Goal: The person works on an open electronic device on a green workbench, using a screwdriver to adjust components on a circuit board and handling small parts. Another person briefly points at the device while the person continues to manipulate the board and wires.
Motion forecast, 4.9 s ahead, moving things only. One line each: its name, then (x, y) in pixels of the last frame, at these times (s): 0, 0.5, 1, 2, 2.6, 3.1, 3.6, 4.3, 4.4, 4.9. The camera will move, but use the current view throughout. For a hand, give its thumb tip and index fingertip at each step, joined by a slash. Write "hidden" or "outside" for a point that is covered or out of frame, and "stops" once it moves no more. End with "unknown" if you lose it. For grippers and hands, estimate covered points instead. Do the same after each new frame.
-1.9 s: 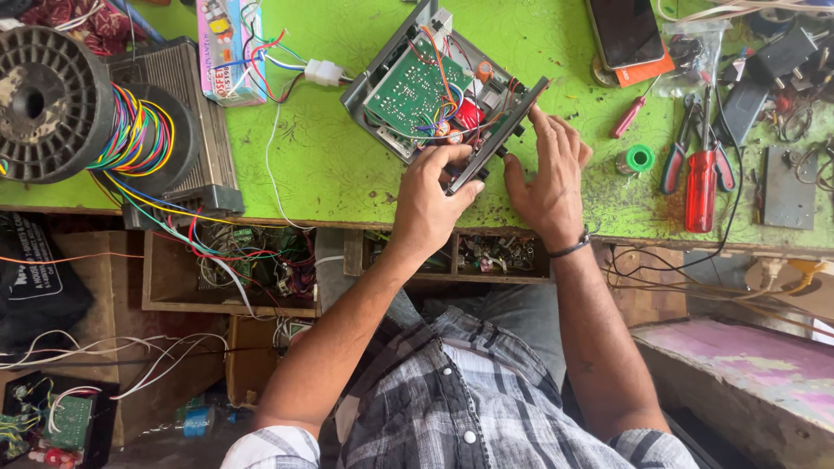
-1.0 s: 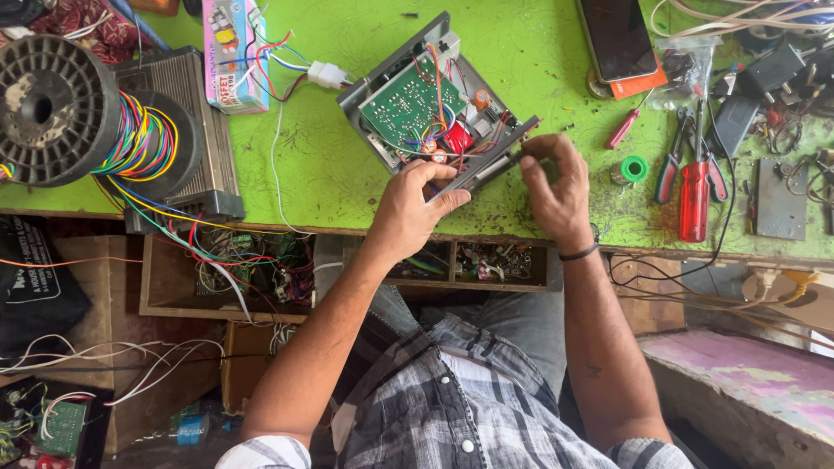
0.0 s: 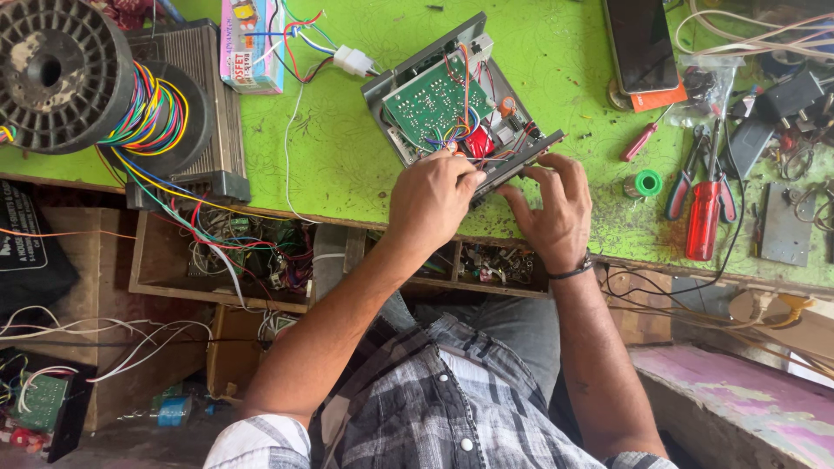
left hand: (484, 172)/(469, 178) (492, 168)/(476, 177) (480, 164)/(468, 168) (474, 169)/(462, 167) (479, 162)/(462, 161) (479, 158)/(463, 156) (474, 173)/(471, 167) (498, 165)/(494, 170) (497, 165)/(494, 170) (504, 173)/(495, 169)
right hand: (501, 187)/(531, 164) (479, 203)/(538, 144) (473, 199)/(529, 142) (472, 196)/(541, 146) (474, 195)/(541, 131) (472, 193)/(537, 124) (511, 156)/(480, 158) (514, 159)/(501, 151) (512, 159)/(502, 152) (518, 155)/(500, 150)

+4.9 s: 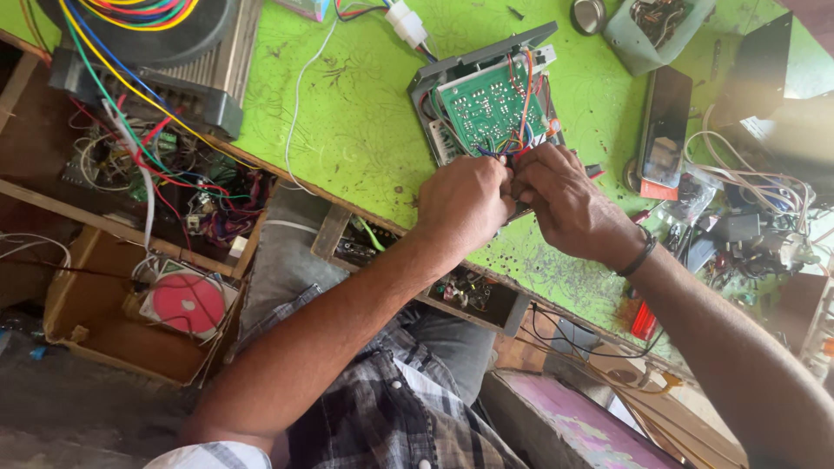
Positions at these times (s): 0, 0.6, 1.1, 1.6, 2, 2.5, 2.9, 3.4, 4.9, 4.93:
left hand: (509, 205)/(501, 197) (506, 206)/(497, 200) (503, 199)/(494, 207) (504, 197)/(498, 200) (512, 190)/(513, 181) (502, 174)/(507, 186) (500, 193)/(507, 184) (490, 181)/(503, 180) (483, 207)/(494, 183) (483, 217)/(495, 188)
right hand: (532, 194)/(518, 183) (527, 196)/(517, 194) (545, 184)/(540, 183) (573, 195)/(559, 171) (544, 222)/(582, 187) (499, 218)/(577, 181) (521, 209)/(583, 180) (538, 198)/(568, 175) (718, 467)/(696, 440) outside/(702, 445)

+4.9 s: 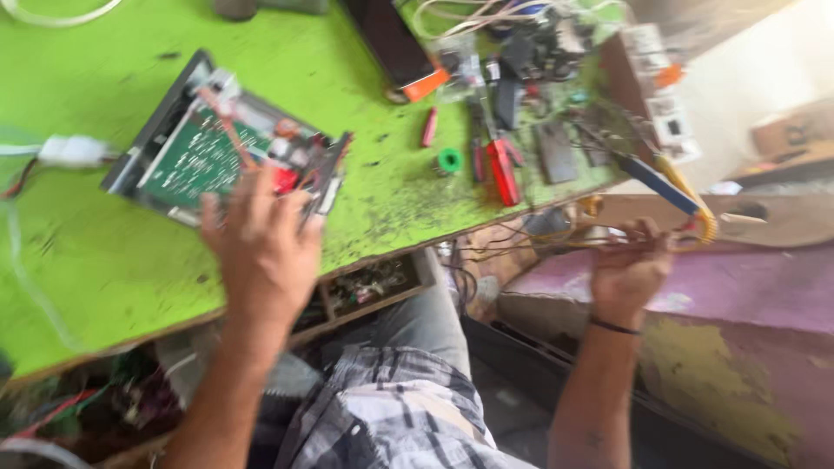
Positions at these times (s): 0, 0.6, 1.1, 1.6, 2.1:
blue-handled soldering iron: (648, 176) (641, 172) (644, 205) (406, 260) (397, 252)
left hand: (320, 223)/(303, 196) (347, 229)/(335, 206) (336, 219)/(330, 208) (336, 222)/(333, 209) (337, 225)/(336, 211)
right hand: (676, 236)/(648, 227) (670, 161)/(665, 153) (699, 222)/(700, 216) (434, 214)/(452, 193) (428, 209)/(441, 189)

